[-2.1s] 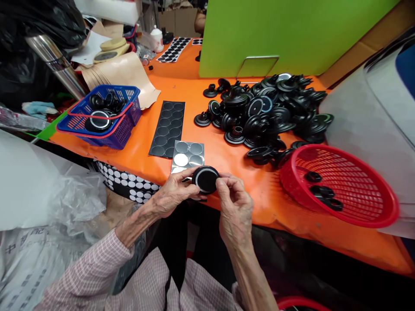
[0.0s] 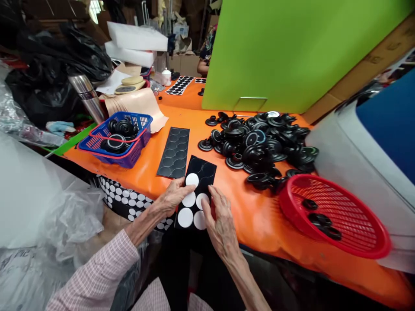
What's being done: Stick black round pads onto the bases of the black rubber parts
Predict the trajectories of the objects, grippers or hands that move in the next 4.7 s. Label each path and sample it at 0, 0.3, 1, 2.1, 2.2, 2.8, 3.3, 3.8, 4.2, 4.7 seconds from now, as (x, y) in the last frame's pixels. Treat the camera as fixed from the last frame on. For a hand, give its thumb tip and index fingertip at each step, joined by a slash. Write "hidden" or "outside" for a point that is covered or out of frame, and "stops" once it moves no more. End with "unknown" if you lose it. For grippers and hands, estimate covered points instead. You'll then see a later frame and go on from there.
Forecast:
black rubber part with round base: (258, 181) (258, 181) (258, 181) (225, 201) (222, 202) (220, 207) (219, 207) (219, 204) (214, 202) (160, 157)
black round pad: hidden hidden (233, 188) (248, 214) (240, 211) (223, 208) (221, 208) (220, 206) (215, 203) (157, 156)
left hand: (204, 186)/(197, 187) (208, 189)/(205, 180) (243, 188)/(229, 187) (235, 207)/(228, 193) (232, 210)/(226, 193) (225, 218)/(224, 196) (225, 216)/(228, 199) (225, 205)/(224, 197) (218, 203)/(216, 192) (159, 156)/(162, 149)
right hand: (203, 199)/(206, 186) (209, 190)/(209, 183) (238, 202)/(235, 192) (258, 216)/(254, 220) (253, 213)/(248, 215) (236, 208)/(231, 214) (233, 207)/(231, 214) (230, 209)/(225, 210) (222, 209)/(215, 205) (166, 155)/(168, 165)

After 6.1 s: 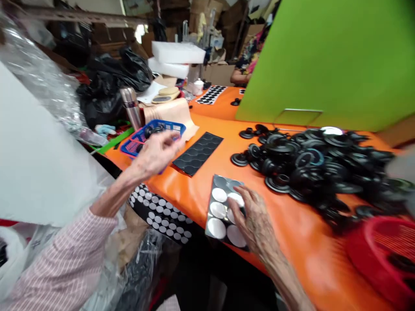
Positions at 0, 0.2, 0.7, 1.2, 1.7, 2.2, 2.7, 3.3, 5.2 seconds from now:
black rubber part with round base: (279, 183) (279, 183) (279, 183) (279, 183) (279, 183) (278, 181) (267, 213) (265, 230) hidden
black round pad: hidden hidden hidden (276, 196) (297, 220) (316, 256) (325, 258) (274, 235) hidden
partly used pad sheet with white circles: (226, 212) (226, 214) (237, 236) (238, 218) (224, 193) stops
left hand: (187, 146)/(183, 140) (223, 194)/(214, 185) (247, 206)/(243, 207) (241, 193)/(237, 195) (296, 207)/(290, 208) (295, 186)/(291, 178) (283, 218)/(280, 206) (280, 246)/(282, 224) (85, 231)/(90, 230)
right hand: (226, 199)/(226, 192) (231, 231)/(235, 216) (249, 204)/(246, 193) (283, 206)/(268, 199) (310, 224)/(298, 225) (338, 266)/(320, 260) (350, 262)/(335, 266) (294, 240)/(283, 244) unknown

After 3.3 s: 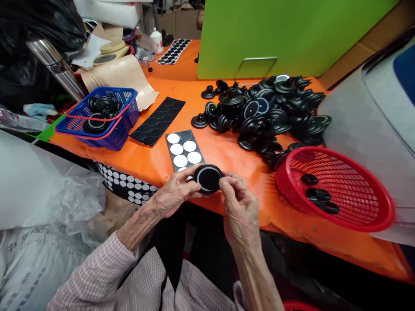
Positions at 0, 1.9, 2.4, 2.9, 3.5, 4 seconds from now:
black rubber part with round base: (208, 178) hidden hidden (194, 184) (166, 166) (140, 148)
black round pad: (209, 179) hidden hidden (193, 185) (165, 165) hidden
partly used pad sheet with white circles: (185, 155) (185, 155) (185, 155) (185, 155) (185, 155) (194, 167)
left hand: (209, 186)/(216, 168) (45, 226)/(53, 223) unknown

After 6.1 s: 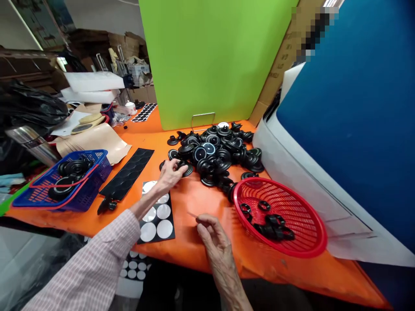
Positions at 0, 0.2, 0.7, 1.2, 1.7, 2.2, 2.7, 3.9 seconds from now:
black rubber part with round base: (184, 168) (180, 183) (172, 221) (171, 233) (172, 233) (171, 234) (163, 236) hidden
black round pad: (193, 216) (202, 205) (182, 232) (174, 234) (173, 233) (171, 235) (163, 237) hidden
blue basket with red handles: (65, 180) (65, 180) (65, 180) (65, 180) (65, 180) (65, 180) (65, 180) (78, 182)
left hand: (187, 167)/(186, 168) (178, 174)/(178, 179) (172, 226)/(175, 209) (170, 246)/(176, 219) (170, 244)/(176, 219) (169, 241)/(176, 220) (163, 238)/(170, 224) (33, 166)/(29, 163)
right hand: (200, 225)/(198, 220) (206, 217)/(206, 210) (192, 233)/(195, 222) (182, 231)/(183, 239) (181, 231)/(182, 238) (182, 235)/(181, 239) (173, 240)/(171, 240) (80, 161)/(87, 166)

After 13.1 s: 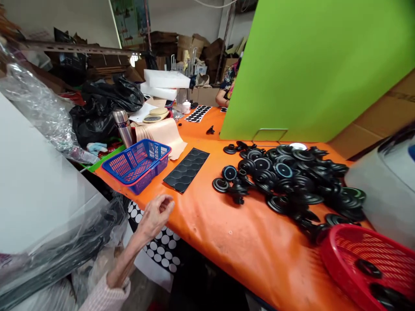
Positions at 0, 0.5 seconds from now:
left hand: (173, 202)/(172, 199) (178, 183)/(171, 182)

